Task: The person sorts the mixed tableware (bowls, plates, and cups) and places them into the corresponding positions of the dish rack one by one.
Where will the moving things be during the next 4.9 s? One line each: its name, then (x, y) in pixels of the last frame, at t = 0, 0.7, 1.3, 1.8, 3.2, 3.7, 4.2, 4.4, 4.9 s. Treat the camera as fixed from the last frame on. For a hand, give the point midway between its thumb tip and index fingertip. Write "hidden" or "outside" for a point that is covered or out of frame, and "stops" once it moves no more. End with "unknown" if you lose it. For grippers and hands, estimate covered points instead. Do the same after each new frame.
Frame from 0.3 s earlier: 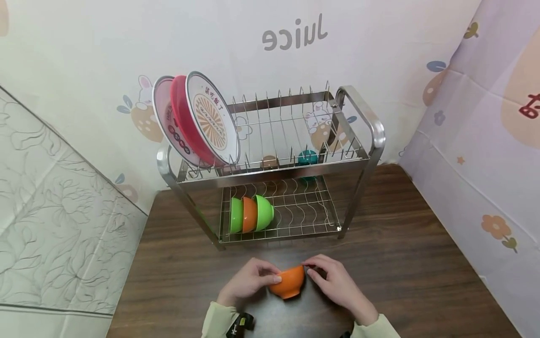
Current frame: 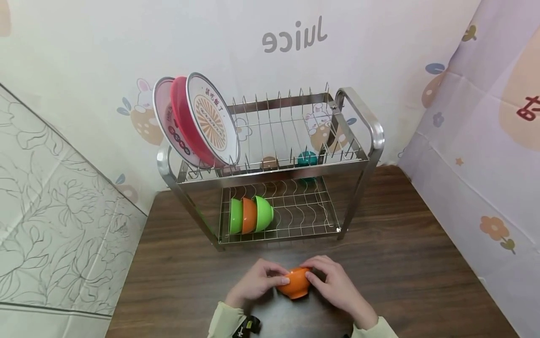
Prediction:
orange bowl: (294, 283) (300, 287) (300, 287) (305, 277) (303, 238) (302, 222) (294, 212) (288, 212) (280, 212)
left hand: (299, 282) (303, 285) (293, 277) (267, 273) (287, 281) (269, 275) (249, 272) stops
right hand: (310, 273) (305, 282) (310, 286) (316, 282) (315, 246) (313, 231) (303, 226) (298, 225) (288, 226)

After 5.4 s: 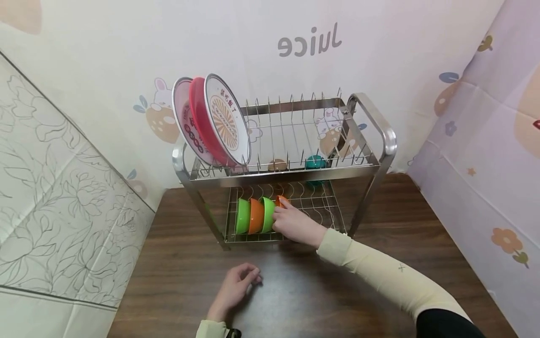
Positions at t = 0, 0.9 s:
left hand: (267, 275) (279, 278)

